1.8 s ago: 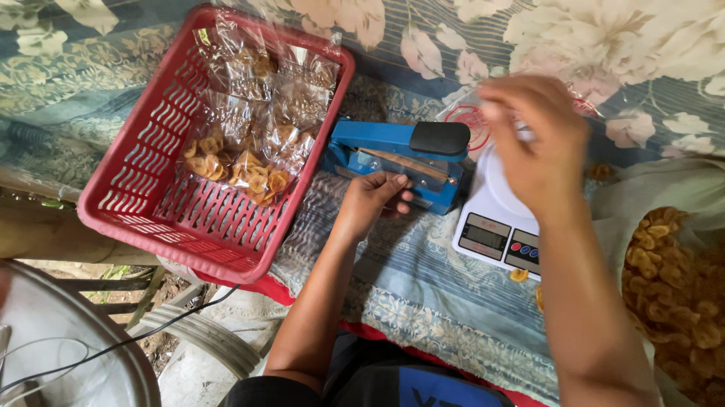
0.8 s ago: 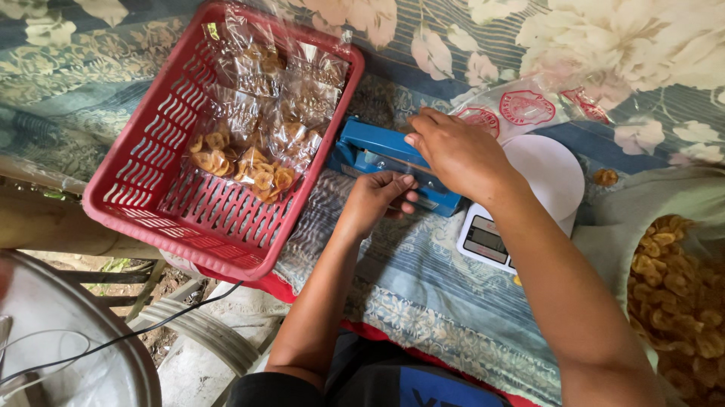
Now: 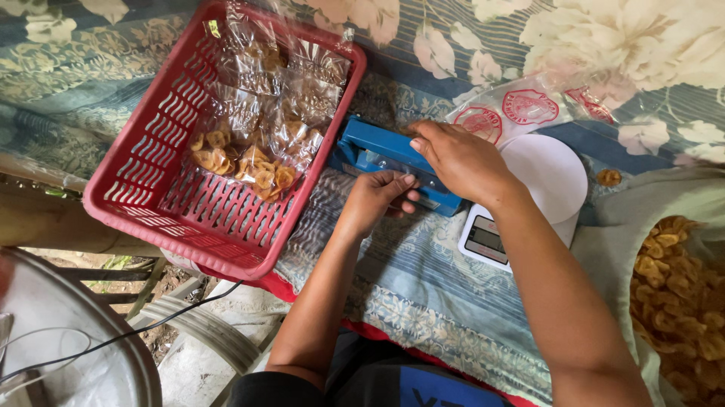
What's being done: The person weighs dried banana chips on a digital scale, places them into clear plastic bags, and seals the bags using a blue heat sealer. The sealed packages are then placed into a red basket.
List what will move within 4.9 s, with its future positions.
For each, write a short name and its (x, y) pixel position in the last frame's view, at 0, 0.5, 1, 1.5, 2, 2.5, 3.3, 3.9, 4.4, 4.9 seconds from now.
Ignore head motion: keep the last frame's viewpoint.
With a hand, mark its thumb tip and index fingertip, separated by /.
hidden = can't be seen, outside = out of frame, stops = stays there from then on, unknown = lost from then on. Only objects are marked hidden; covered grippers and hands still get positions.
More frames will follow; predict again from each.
clear plastic bag of banana chips: (400, 171) (398, 171) (398, 171) (398, 171) (396, 170) (396, 170) (396, 170) (404, 167) (416, 164) (423, 163)
left hand: (409, 176)/(416, 185) (408, 179)/(415, 186) (408, 179)/(415, 187) (407, 180)/(415, 188) (406, 179)/(415, 188) (406, 179)/(414, 187) (406, 179)/(414, 189) (409, 176)/(417, 186) (411, 170)/(423, 178) (421, 167)/(433, 175)
right hand: (417, 142)/(416, 130) (418, 142)/(417, 125) (419, 142)/(419, 121) (418, 142)/(420, 122) (418, 141)/(419, 121) (418, 141)/(418, 120) (416, 139)/(419, 125) (417, 112)/(410, 97) (446, 209)/(456, 152) (445, 181)/(442, 156)

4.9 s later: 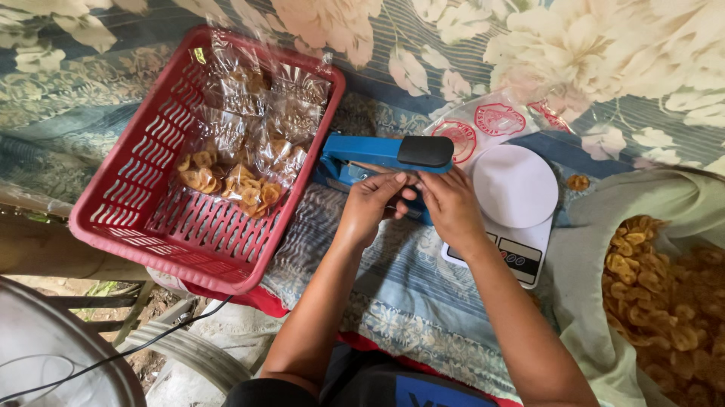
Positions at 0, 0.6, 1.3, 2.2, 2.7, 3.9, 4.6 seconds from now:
clear plastic bag of banana chips: (402, 172) (508, 166) (505, 206) (502, 208) (511, 197) (395, 177) (394, 178)
left hand: (400, 176)/(412, 183) (493, 214)/(477, 167) (499, 184)/(504, 177) (497, 186)/(502, 178) (494, 185)/(491, 165) (382, 172)/(391, 185) (388, 179)/(393, 187)
right hand: (424, 188)/(419, 165) (574, 149)/(561, 147) (519, 206)/(517, 181) (518, 201)/(513, 183) (547, 171)/(543, 163) (421, 200)/(410, 183) (425, 204)/(416, 190)

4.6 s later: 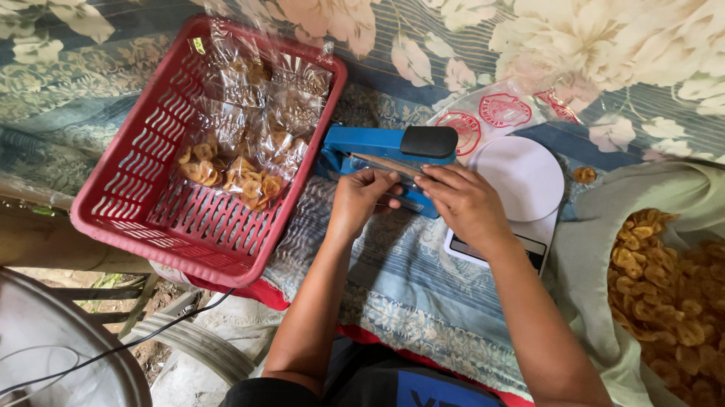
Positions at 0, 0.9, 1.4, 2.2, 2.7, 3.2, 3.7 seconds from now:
left hand: (392, 173)/(396, 181) (387, 174)/(393, 183) (386, 174)/(392, 184) stops
right hand: (430, 199)/(421, 185) (387, 132)/(386, 115) (390, 135)/(388, 120) (395, 146)/(391, 133) (394, 146)/(387, 131) (395, 146)/(388, 126) (400, 141)/(394, 115)

